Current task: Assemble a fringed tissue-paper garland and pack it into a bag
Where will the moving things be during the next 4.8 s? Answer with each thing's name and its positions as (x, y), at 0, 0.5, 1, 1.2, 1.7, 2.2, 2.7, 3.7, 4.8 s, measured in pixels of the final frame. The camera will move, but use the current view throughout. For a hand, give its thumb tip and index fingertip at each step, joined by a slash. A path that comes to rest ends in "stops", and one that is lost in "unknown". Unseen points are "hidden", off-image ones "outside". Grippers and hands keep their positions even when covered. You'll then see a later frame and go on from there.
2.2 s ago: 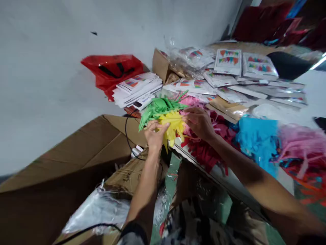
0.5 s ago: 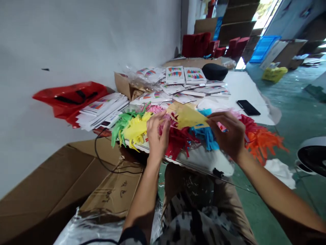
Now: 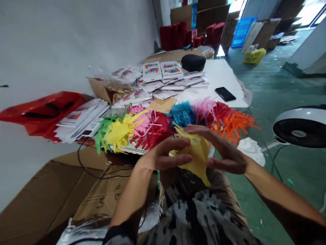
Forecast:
yellow fringed tissue sheet: (195, 154) (213, 179) (195, 149) (193, 145) (199, 149) (198, 149) (197, 148) (199, 149) (202, 147)
left hand: (192, 157)/(188, 154) (195, 189)/(202, 179) (188, 151)/(185, 134) (205, 168)/(207, 149) (195, 160)/(199, 156) (190, 148)/(187, 149) (190, 146)/(189, 141) (185, 158)/(195, 155) (200, 155)/(202, 153)

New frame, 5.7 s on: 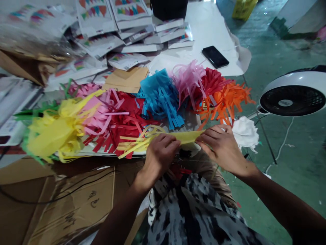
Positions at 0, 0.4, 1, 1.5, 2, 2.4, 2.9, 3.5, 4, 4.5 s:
yellow fringed tissue sheet: (186, 137) (182, 137) (182, 136) (173, 138) (186, 136) (182, 136) (182, 135) (184, 134) (188, 135) (185, 134)
left hand: (179, 145)/(181, 143) (170, 136)/(167, 139) (173, 134)/(173, 131) (152, 142)/(158, 143) (180, 140)/(183, 139) (171, 136)/(169, 137) (172, 132)/(166, 134) (170, 138)/(178, 137) (181, 135)/(180, 136) (179, 132)/(177, 134)
right hand: (198, 141)/(197, 142) (197, 134)/(200, 135) (196, 136)/(192, 133) (206, 146)/(194, 142) (195, 143)/(191, 140) (197, 136)/(198, 136) (196, 133)/(197, 135) (200, 140)/(193, 139) (199, 137)/(196, 136) (193, 134)/(192, 134)

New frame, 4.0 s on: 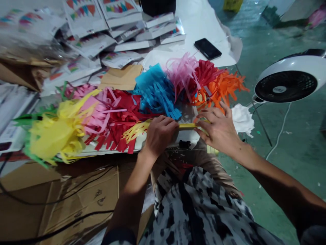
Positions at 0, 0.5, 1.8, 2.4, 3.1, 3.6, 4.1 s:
yellow fringed tissue sheet: (186, 126) (183, 125) (187, 145) (188, 162) (187, 189) (171, 190) (173, 208)
left hand: (179, 127)/(179, 128) (178, 124)/(176, 127) (180, 155)/(184, 146) (186, 168)/(189, 160) (192, 182)/(188, 184) (162, 177)/(163, 173) (177, 189)/(171, 190)
right hand: (197, 127)/(194, 127) (191, 125)/(190, 125) (200, 143)/(196, 145) (199, 161)/(191, 162) (190, 171)/(185, 171) (179, 184)/(172, 173) (191, 193)/(183, 181)

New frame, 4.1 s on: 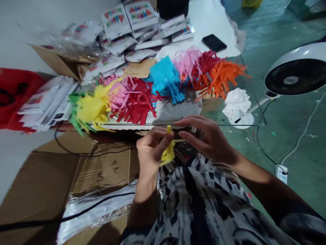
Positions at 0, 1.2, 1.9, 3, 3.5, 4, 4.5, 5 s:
yellow fringed tissue sheet: (168, 148) (155, 117) (144, 122) (157, 128) (160, 129) (161, 126) (124, 109) (73, 59)
light pink tissue tassel: (188, 63) (188, 63) (155, 70) (159, 103) (159, 103) (159, 103) (159, 103) (157, 68)
left hand: (171, 135)/(168, 138) (163, 115)/(163, 116) (156, 119)/(158, 122) (174, 126)/(174, 127) (176, 127)/(176, 127) (171, 127)/(174, 130) (136, 111)/(138, 110) (100, 80)/(95, 79)

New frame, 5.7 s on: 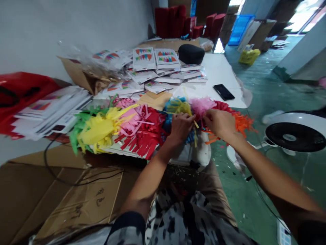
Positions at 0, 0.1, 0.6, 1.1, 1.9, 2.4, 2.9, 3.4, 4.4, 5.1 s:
yellow fringed tissue sheet: (99, 129) (99, 129) (107, 123) (101, 126) (104, 126) (118, 119) (188, 105) (185, 157) (193, 170) (188, 154)
left hand: (194, 122)/(198, 117) (194, 124)/(197, 115) (105, 127)/(100, 126) (71, 118)/(75, 128) (77, 123)/(87, 128) (83, 125)/(106, 125) (91, 129)/(100, 124) (148, 156)/(173, 154) (167, 149)/(178, 134) (151, 144)/(121, 130)
right hand: (206, 116)/(208, 118) (207, 116)/(208, 118) (163, 126)/(164, 126) (156, 135)/(156, 136) (100, 123)/(119, 129) (117, 109)/(128, 112) (206, 86)/(214, 96) (199, 146)/(201, 147) (216, 176)/(207, 171) (215, 157)/(215, 150)

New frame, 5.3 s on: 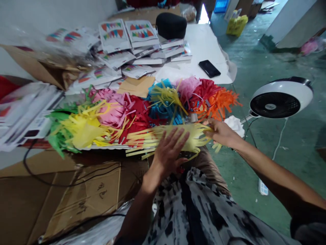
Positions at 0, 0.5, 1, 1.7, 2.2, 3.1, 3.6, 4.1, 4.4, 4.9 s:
yellow fringed tissue sheet: (181, 137) (182, 137) (181, 136) (180, 136) (182, 136) (174, 137) (184, 135) (184, 134) (181, 133) (180, 134)
left hand: (186, 157)/(187, 136) (179, 151)/(187, 144) (171, 138)/(169, 139) (172, 135)/(168, 134) (187, 149)/(191, 142) (156, 140)/(156, 139) (181, 144)/(185, 141) (180, 142)/(183, 139) (171, 136)/(170, 137) (171, 134)/(169, 136)
right hand: (204, 133)/(202, 127) (196, 149)/(188, 143) (192, 134)/(193, 135) (190, 134)/(194, 135) (200, 133)/(199, 130) (195, 143)/(191, 142) (193, 142)/(191, 142) (191, 138)/(189, 139) (193, 132)/(194, 133) (192, 132)/(194, 133)

